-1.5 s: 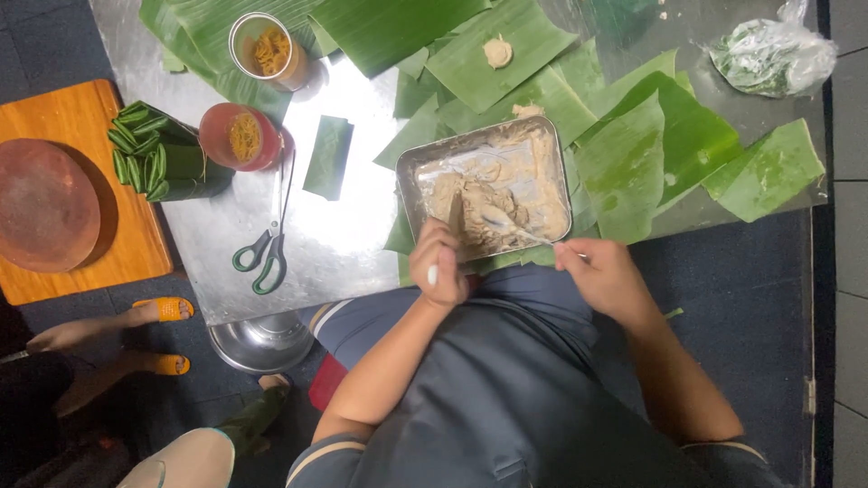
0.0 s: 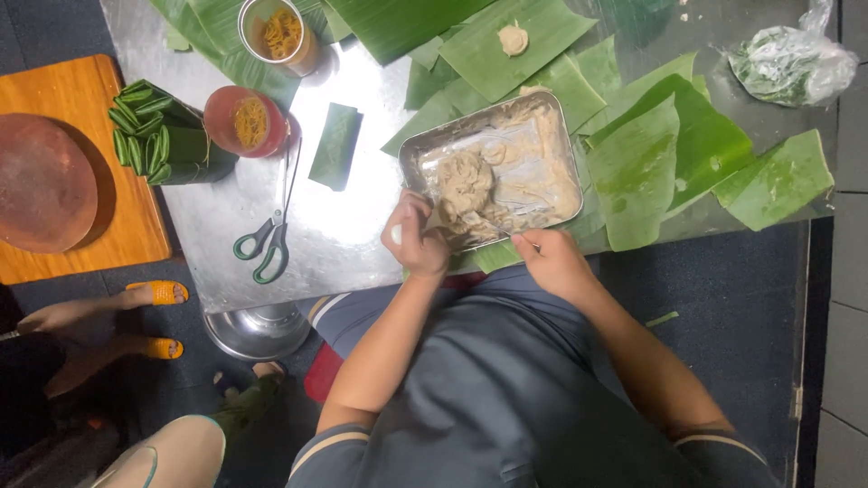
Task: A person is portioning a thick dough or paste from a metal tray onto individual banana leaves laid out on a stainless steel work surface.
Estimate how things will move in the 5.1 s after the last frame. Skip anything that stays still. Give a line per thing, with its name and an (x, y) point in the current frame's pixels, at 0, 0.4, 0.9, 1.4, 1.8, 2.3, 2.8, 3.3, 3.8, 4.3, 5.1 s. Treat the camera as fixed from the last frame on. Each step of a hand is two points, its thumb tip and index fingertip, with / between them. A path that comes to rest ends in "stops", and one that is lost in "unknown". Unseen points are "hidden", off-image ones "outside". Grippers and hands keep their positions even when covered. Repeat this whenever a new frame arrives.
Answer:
white plastic rice paddle: (423, 224) (413, 188) (426, 165) (440, 189) (454, 212) (444, 205) (456, 216) (432, 200) (420, 213) (426, 209) (415, 228)
metal spoon: (499, 232) (510, 232) (515, 194) (506, 202) (509, 204) (524, 192) (491, 204) (542, 204) (509, 195) (496, 211) (561, 212)
rectangular metal tray of dough: (491, 174) (491, 174) (500, 179) (487, 173) (492, 162) (491, 166) (518, 161) stops
left hand: (405, 203)/(431, 228) (400, 206)/(423, 220) (420, 131)/(426, 166) (444, 187)/(439, 211) (487, 261)/(469, 278) (456, 236)/(451, 255) (450, 256)/(454, 278) (444, 227)/(444, 252) (382, 198)/(402, 221) (395, 188)/(419, 216) (393, 234)/(417, 256)
right hand: (521, 241)/(521, 252) (534, 238)/(549, 256) (545, 194)/(549, 211) (512, 199)/(513, 199) (520, 204)/(530, 202) (560, 193)/(563, 210) (495, 206)/(507, 215) (571, 209)/(575, 218) (527, 202)/(531, 222) (519, 215)/(525, 235) (599, 218)/(612, 235)

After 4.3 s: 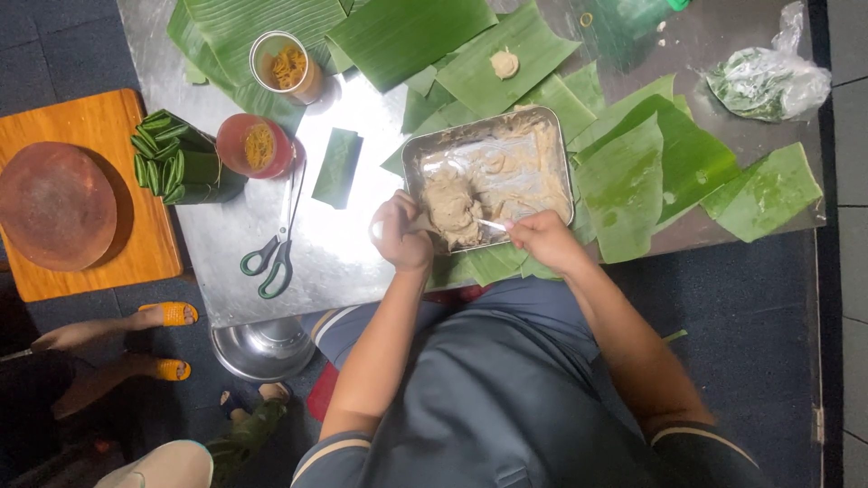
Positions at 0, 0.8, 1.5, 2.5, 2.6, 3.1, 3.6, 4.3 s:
white plastic rice paddle: (420, 222) (406, 236) (413, 203) (425, 214) (429, 216) (434, 204) (431, 210) (428, 208)
metal spoon: (491, 225) (549, 222) (535, 212) (542, 201) (555, 207) (537, 110) (556, 186) (527, 168)
rectangular metal tray of dough: (487, 180) (487, 180) (487, 180) (487, 180) (487, 180) (487, 180) (492, 165) (499, 165)
left hand: (391, 203)/(414, 229) (384, 241)/(408, 263) (400, 193)/(409, 222) (400, 197)/(425, 223) (410, 198)/(432, 223) (423, 195)/(438, 221) (416, 196)/(435, 219) (409, 191)/(429, 218)
right hand: (512, 229)/(519, 248) (584, 228)/(598, 243) (559, 211)/(569, 218) (571, 216)/(573, 213) (588, 211)/(591, 210) (578, 110)/(581, 117) (566, 205)/(573, 211) (540, 182)/(542, 193)

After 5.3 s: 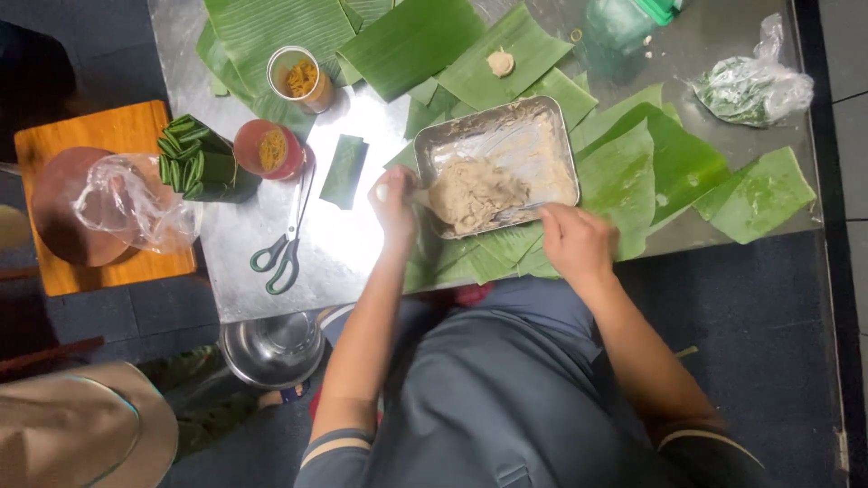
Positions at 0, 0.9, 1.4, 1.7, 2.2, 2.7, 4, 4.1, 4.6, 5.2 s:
white plastic rice paddle: (420, 198) (408, 201) (410, 196) (434, 168) (472, 159) (444, 172) (420, 179) (421, 167) (444, 156) (456, 143)
metal spoon: (515, 210) (503, 208) (538, 198) (489, 219) (531, 187) (522, 178) (502, 178) (503, 174) (505, 190) (512, 191)
left hand: (402, 166)/(414, 184) (383, 173)/(399, 199) (388, 171)/(409, 200) (402, 159)/(428, 184) (465, 142)/(469, 177) (420, 179)/(439, 205) (392, 147)/(413, 174) (395, 141)/(415, 169) (432, 136)/(446, 166) (433, 151)/(449, 184)
right hand: (545, 215)/(543, 212) (515, 210)/(520, 214) (565, 203)/(563, 203) (503, 218)/(505, 223) (545, 199)/(548, 202) (532, 184)/(531, 191) (514, 186)/(511, 194) (518, 180)/(517, 188) (521, 197)/(519, 198) (524, 199)/(520, 202)

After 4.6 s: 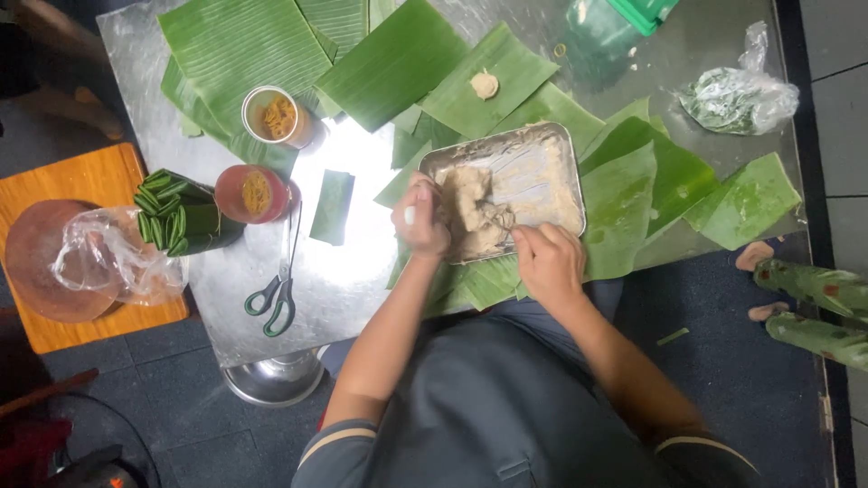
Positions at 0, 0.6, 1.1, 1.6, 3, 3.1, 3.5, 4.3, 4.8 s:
white plastic rice paddle: (437, 203) (451, 205) (450, 223) (425, 215) (436, 214) (434, 213) (432, 207) (487, 256) (485, 263)
metal spoon: (499, 225) (505, 220) (519, 198) (469, 230) (466, 246) (490, 246) (497, 248) (539, 228) (529, 215)
left hand: (423, 186)/(439, 212) (429, 219)/(446, 243) (434, 222)/(450, 245) (373, 197)/(398, 226) (369, 205)/(393, 232) (360, 207)/(385, 233) (353, 210)/(373, 230) (518, 342)/(498, 338) (513, 353)/(493, 346)
right hand: (516, 232)/(514, 231) (518, 229)/(514, 230) (535, 207)/(537, 210) (493, 251)/(491, 251) (489, 270)/(484, 267) (508, 260)/(503, 255) (514, 258)/(511, 256) (559, 225)/(554, 223) (555, 219)/(550, 218)

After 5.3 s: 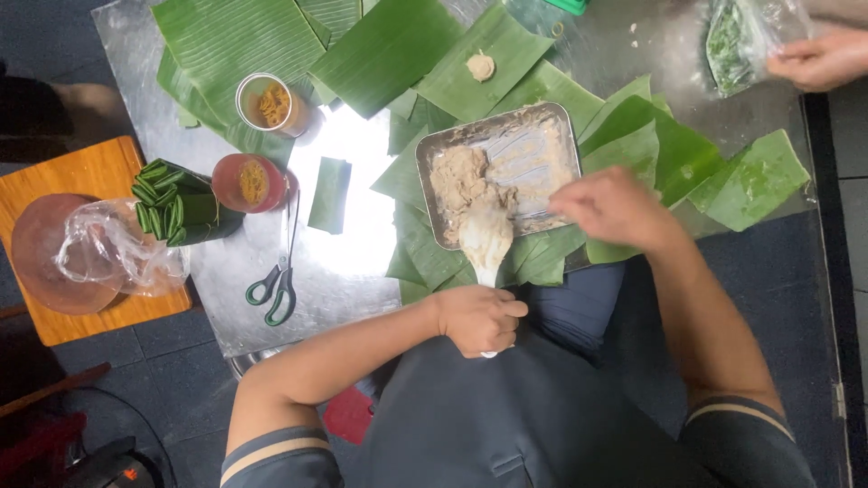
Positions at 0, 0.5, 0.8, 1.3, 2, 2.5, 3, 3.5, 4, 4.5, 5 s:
white plastic rice paddle: (486, 251) (467, 242) (462, 235) (480, 219) (487, 217) (489, 219) (432, 191) (446, 167) (457, 178) (441, 195) (452, 204)
metal spoon: (534, 210) (517, 236) (535, 194) (515, 206) (509, 219) (509, 211) (525, 234) (514, 237) (504, 213) (525, 202) (521, 201)
left hand: (511, 345)/(495, 336) (501, 328)/(483, 322) (500, 315)/(481, 316) (518, 291)/(499, 294) (505, 283)/(501, 291) (480, 278)/(487, 287) (407, 222)/(424, 236) (448, 136)/(439, 165) (462, 165)/(446, 192) (438, 183)/(434, 211) (450, 187)/(452, 218)
right hand: (560, 205)/(550, 216) (540, 242)/(534, 240) (565, 206)/(562, 207) (537, 221)/(525, 227) (528, 231)/(515, 235) (528, 227)/(516, 233) (560, 241)/(555, 238) (534, 232)/(536, 237) (515, 211)/(522, 208) (545, 209)/(548, 209) (529, 213)/(544, 227)

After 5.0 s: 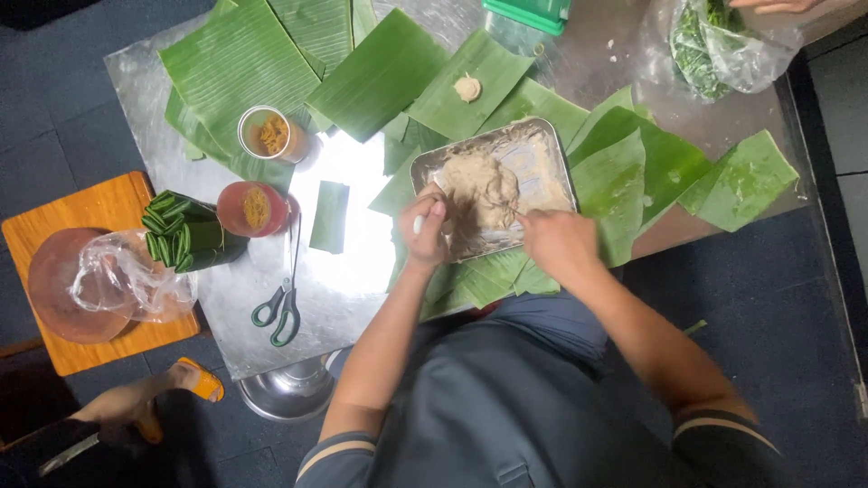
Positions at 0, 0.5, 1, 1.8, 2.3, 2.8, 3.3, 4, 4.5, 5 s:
white plastic rice paddle: (443, 217) (434, 220) (433, 222) (433, 192) (434, 180) (439, 185) (492, 229) (483, 231) (494, 214) (497, 205)
metal spoon: (513, 211) (506, 215) (474, 233) (554, 181) (504, 171) (511, 242) (510, 217) (521, 218) (517, 227) (563, 179)
rectangular metal tray of dough: (492, 188) (492, 188) (492, 188) (501, 189) (498, 189) (503, 190) (501, 193) (515, 185) stops
left hand: (441, 201)/(445, 231) (413, 204)/(432, 228) (411, 203)/(430, 228) (421, 164)/(429, 189) (415, 160)/(427, 188) (422, 166)/(433, 191) (523, 297)/(502, 310) (479, 244)/(484, 262) (490, 235)/(498, 256) (492, 221)/(493, 243)
right hand: (521, 223)/(536, 235) (504, 219)/(519, 235) (481, 242)/(490, 253) (582, 180)/(582, 212) (513, 175)/(508, 183) (530, 249)/(526, 246) (515, 227)/(515, 234) (525, 250)/(527, 228) (527, 245)/(530, 248) (580, 190)/(575, 197)

